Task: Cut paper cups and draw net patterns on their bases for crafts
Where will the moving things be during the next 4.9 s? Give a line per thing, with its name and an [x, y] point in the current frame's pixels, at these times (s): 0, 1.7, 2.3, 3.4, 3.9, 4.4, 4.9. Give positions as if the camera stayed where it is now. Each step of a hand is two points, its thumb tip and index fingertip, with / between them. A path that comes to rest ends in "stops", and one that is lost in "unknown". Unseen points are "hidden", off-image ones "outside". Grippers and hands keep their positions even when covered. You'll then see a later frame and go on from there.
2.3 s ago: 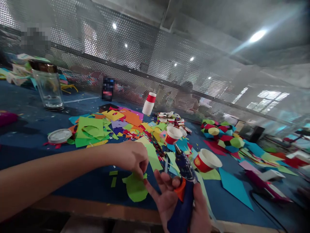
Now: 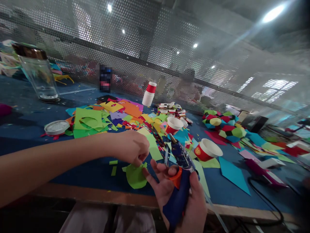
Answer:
blue hot glue gun: [184, 173] [182, 174] [184, 171] [184, 171] [189, 180] [193, 186] [194, 187]

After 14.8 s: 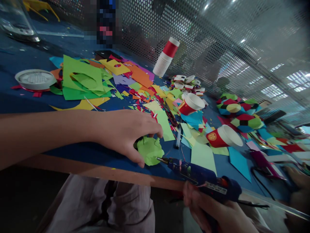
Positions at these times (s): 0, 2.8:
left hand: [143, 164]/[157, 140] [140, 162]/[167, 129]
right hand: [186, 184]/[187, 205] [188, 184]/[180, 200]

